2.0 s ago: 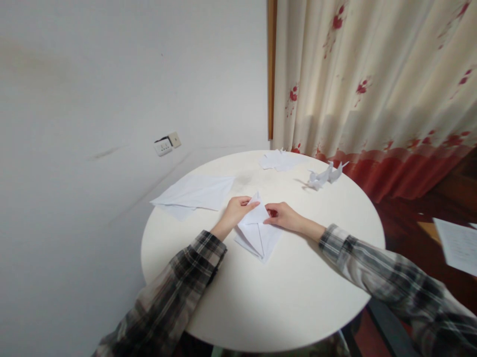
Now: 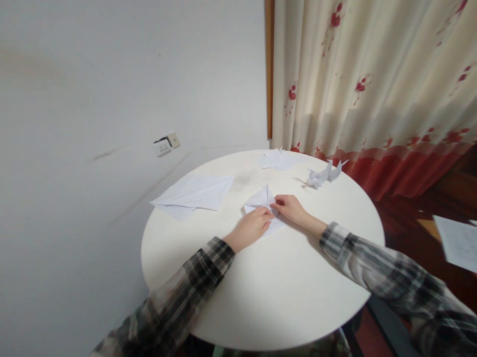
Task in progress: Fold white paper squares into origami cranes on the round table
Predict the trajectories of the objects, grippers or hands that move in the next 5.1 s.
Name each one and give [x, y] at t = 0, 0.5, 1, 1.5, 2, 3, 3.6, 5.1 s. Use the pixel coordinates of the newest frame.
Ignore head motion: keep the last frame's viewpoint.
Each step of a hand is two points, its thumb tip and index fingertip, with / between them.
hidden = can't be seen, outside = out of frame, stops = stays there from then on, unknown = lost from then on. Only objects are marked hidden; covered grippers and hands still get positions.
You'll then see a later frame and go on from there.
partly folded white origami paper: [266, 207] [267, 206] [266, 206] [266, 208] [269, 207] [270, 224] [269, 218] [272, 216]
left hand: [270, 223]/[277, 219] [268, 222]/[277, 218] [268, 222]/[277, 220] [269, 223]/[278, 220] [271, 220]/[277, 219] [261, 210]/[258, 216] [260, 214]/[254, 210] [263, 227]/[267, 224]
right hand: [272, 205]/[276, 210] [273, 205]/[277, 211] [272, 207]/[274, 213] [274, 210]/[276, 212] [274, 208]/[276, 209] [268, 213]/[275, 213] [271, 209]/[276, 210] [269, 219]/[271, 209]

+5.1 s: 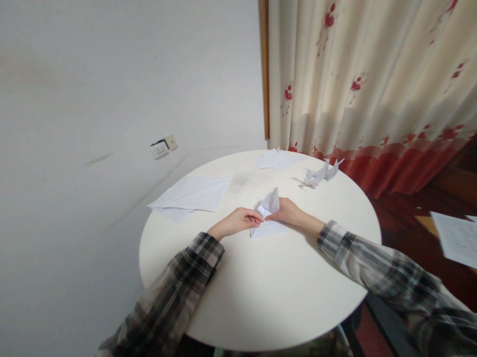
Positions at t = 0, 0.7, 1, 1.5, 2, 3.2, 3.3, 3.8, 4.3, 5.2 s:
partly folded white origami paper: [269, 215] [272, 213] [272, 206] [271, 204] [270, 205] [270, 204] [270, 205] [270, 206] [269, 213] [268, 221]
left hand: [261, 226]/[264, 223] [271, 232]/[276, 227] [270, 226]/[275, 221] [273, 230]/[277, 222] [274, 230]/[278, 222] [276, 232]/[275, 218] [276, 234]/[274, 218] [277, 237]/[274, 218] [264, 218]/[261, 214] [262, 217]/[261, 214]
right hand: [267, 219]/[268, 208] [270, 206]/[274, 204] [276, 192]/[279, 181] [269, 209]/[272, 211] [271, 209]/[273, 211] [271, 209]/[274, 210] [271, 209]/[274, 210] [271, 209]/[274, 210] [271, 212]/[273, 212] [269, 215]/[271, 215]

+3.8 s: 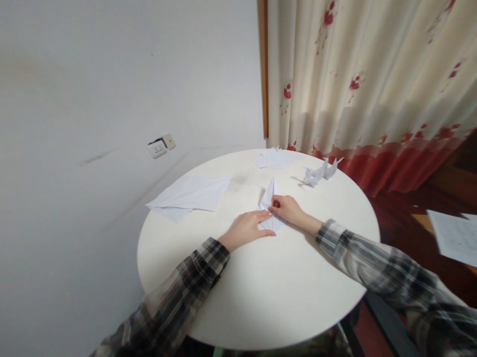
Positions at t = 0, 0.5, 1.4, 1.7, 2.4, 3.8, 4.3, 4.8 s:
partly folded white origami paper: [269, 205] [268, 211] [267, 220] [266, 220] [266, 219] [265, 229] stops
left hand: [275, 236]/[273, 217] [263, 217]/[260, 213] [261, 216]/[259, 213] [260, 215]/[258, 214] [258, 215]/[257, 214] [268, 215]/[263, 219] [265, 212]/[268, 212] [264, 213]/[260, 215]
right hand: [270, 208]/[273, 209] [270, 211]/[272, 211] [268, 213]/[269, 213] [267, 213]/[270, 214] [268, 213]/[265, 200] [264, 217]/[272, 219] [264, 217]/[268, 218] [265, 217]/[268, 217]

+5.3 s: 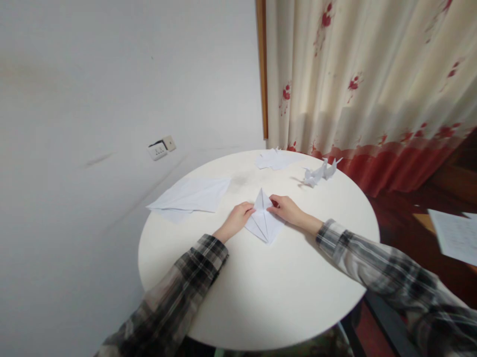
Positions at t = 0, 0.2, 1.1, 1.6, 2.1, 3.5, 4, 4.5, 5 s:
partly folded white origami paper: [264, 218] [264, 217] [263, 216] [263, 214] [263, 213] [270, 222] [265, 217] [259, 212] [247, 195]
left hand: [255, 210]/[255, 216] [255, 211]/[255, 212] [258, 216]/[260, 214] [254, 216]/[259, 211] [255, 216]/[261, 207] [258, 226]/[268, 218] [266, 237]/[263, 216] [257, 228]/[264, 216] [239, 203]/[242, 197]
right hand: [268, 210]/[269, 207] [269, 209]/[267, 201] [271, 216]/[265, 214] [272, 216]/[270, 216] [272, 216]/[269, 215] [267, 204]/[261, 197] [274, 201]/[276, 202] [277, 198]/[277, 200] [282, 184]/[281, 177]

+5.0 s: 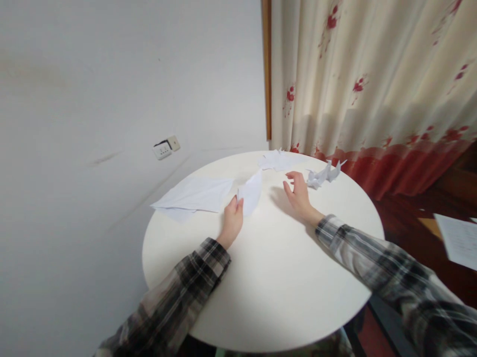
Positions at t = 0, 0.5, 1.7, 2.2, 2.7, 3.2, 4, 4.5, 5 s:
partly folded white origami paper: [250, 193] [259, 203] [271, 200] [272, 210] [272, 213] [270, 215] [264, 214] [262, 212] [262, 208]
left hand: [243, 200]/[246, 195] [253, 203]/[254, 198] [263, 214]/[259, 208] [264, 218]/[267, 205] [269, 223]/[271, 211] [275, 239]/[272, 211] [259, 211]/[262, 204] [255, 204]/[256, 202] [265, 217]/[270, 214]
right hand: [285, 183]/[284, 176] [271, 197]/[268, 190] [276, 194]/[276, 188] [272, 206]/[272, 193] [272, 206]/[265, 202] [270, 205]/[264, 203] [263, 215]/[259, 203] [265, 209]/[259, 204] [265, 209]/[258, 206]

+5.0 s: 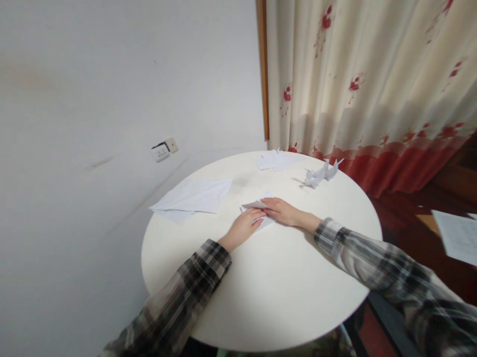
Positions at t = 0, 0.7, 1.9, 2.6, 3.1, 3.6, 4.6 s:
left hand: [264, 219]/[269, 216] [264, 220]/[268, 211] [260, 217]/[259, 197] [257, 214]/[258, 205] [254, 216]/[260, 208] [257, 220]/[263, 209] [264, 223]/[264, 205]
right hand: [263, 211]/[257, 207] [268, 205]/[258, 199] [272, 204]/[267, 202] [271, 208]/[263, 209] [268, 210]/[261, 209] [267, 209]/[262, 209] [267, 209]/[267, 208]

